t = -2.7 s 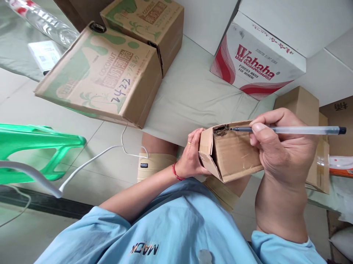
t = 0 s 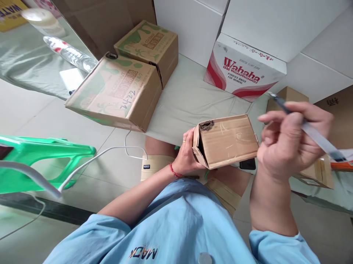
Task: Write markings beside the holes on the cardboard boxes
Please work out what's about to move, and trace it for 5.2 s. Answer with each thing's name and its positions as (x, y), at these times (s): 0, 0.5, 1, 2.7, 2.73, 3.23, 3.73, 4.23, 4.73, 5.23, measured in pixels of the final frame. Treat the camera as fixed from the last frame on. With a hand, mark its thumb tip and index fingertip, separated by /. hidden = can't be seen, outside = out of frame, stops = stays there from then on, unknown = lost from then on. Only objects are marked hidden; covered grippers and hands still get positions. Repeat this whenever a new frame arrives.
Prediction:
small plain brown cardboard box: (226, 142) (207, 156) hidden (224, 145) (224, 145) (215, 148) (228, 142) (226, 152) (223, 151) (221, 155)
pen with translucent barrel: (306, 126) (248, 152) (220, 142) stops
black smartphone: (248, 164) (248, 164) (246, 146) hidden hidden hidden hidden outside (254, 161) (246, 173)
left hand: (214, 168)/(198, 129) (194, 182)/(186, 137) unknown
right hand: (293, 113)/(282, 110) (243, 148)/(242, 143) (235, 147)/(249, 138) (218, 203)/(247, 184) (218, 205)/(246, 185) (210, 207)/(247, 194) (205, 206)/(245, 200) (241, 207)/(292, 207) (241, 157)/(254, 154) (259, 169)/(241, 164)

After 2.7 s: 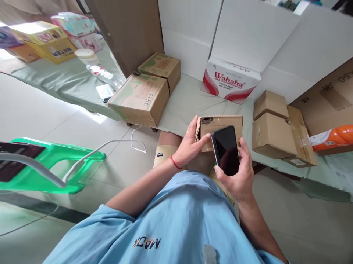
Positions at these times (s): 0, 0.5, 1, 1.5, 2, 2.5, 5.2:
small plain brown cardboard box: (220, 129) (213, 134) (223, 128) (222, 136) (219, 134) (218, 138) (309, 127)
black smartphone: (226, 150) (220, 147) (217, 149) (253, 155) (245, 140) (236, 140) (236, 140)
green-printed coconut carton marked 2422: (140, 99) (140, 99) (140, 99) (140, 99) (140, 99) (140, 99) (162, 116)
left hand: (210, 136)/(199, 116) (212, 144)/(201, 123) (213, 146)/(204, 124) (209, 139)/(201, 124) (205, 132)/(201, 125) (204, 143)/(199, 131) (147, 119)/(146, 122)
right hand: (217, 164)/(235, 146) (211, 161)/(235, 147) (206, 162)/(233, 148) (234, 162)/(268, 155) (236, 146)/(247, 143) (248, 145)/(236, 148) (216, 148)/(213, 148)

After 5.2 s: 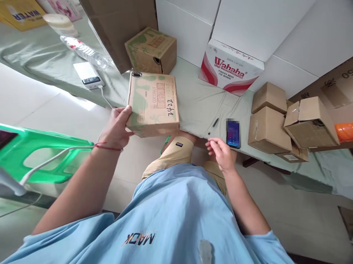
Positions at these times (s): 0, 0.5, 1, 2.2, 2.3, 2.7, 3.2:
green-printed coconut carton marked 2422: (153, 104) (174, 116) (196, 120) (181, 123) (178, 123) (174, 118) (152, 112)
right hand: (210, 141)/(207, 141) (211, 139)/(207, 131) (209, 152)/(206, 152) (204, 151)/(205, 142) (202, 153)/(202, 142) (212, 152)/(210, 143) (209, 156)/(203, 154)

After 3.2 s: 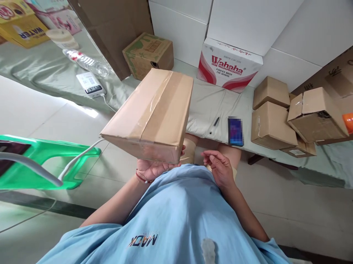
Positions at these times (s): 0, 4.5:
green-printed coconut carton marked 2422: (152, 116) (191, 109)
left hand: (153, 143)/(174, 139) (191, 140)/(183, 113)

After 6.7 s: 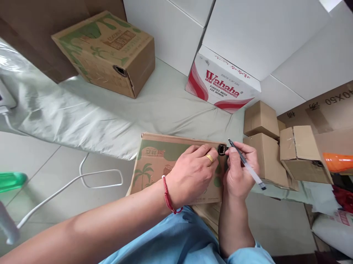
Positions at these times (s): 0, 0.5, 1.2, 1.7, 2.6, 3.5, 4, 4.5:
pen with translucent barrel: (247, 164) (249, 162) (249, 160) (250, 160) (255, 162) (253, 162) (255, 166) (248, 161)
left hand: (214, 164)/(213, 168) (215, 156)/(216, 163) stops
right hand: (233, 148)/(234, 146) (229, 148)/(227, 149) (227, 148)/(224, 152) (228, 152)/(226, 157) (233, 155)/(230, 158) (234, 151)/(233, 154) (233, 152)/(231, 155) (228, 148)/(226, 149)

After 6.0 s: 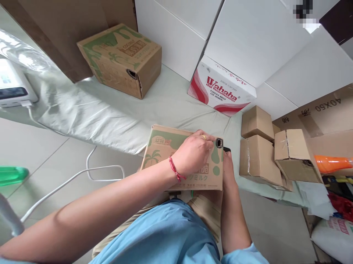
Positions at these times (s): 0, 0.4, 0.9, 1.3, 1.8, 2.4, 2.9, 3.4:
black smartphone: (227, 151) (227, 164) (229, 183) (259, 225) outside (255, 195) (239, 179) (239, 176)
green-printed coconut carton marked 2422: (182, 159) (184, 157) (184, 159) (188, 155) stops
left hand: (206, 147)/(210, 155) (205, 145)/(211, 150) (206, 145)/(211, 149) (213, 141)/(211, 141) (215, 141)/(213, 135) (210, 142)/(212, 141) (205, 140)/(212, 142) (205, 138)/(212, 140)

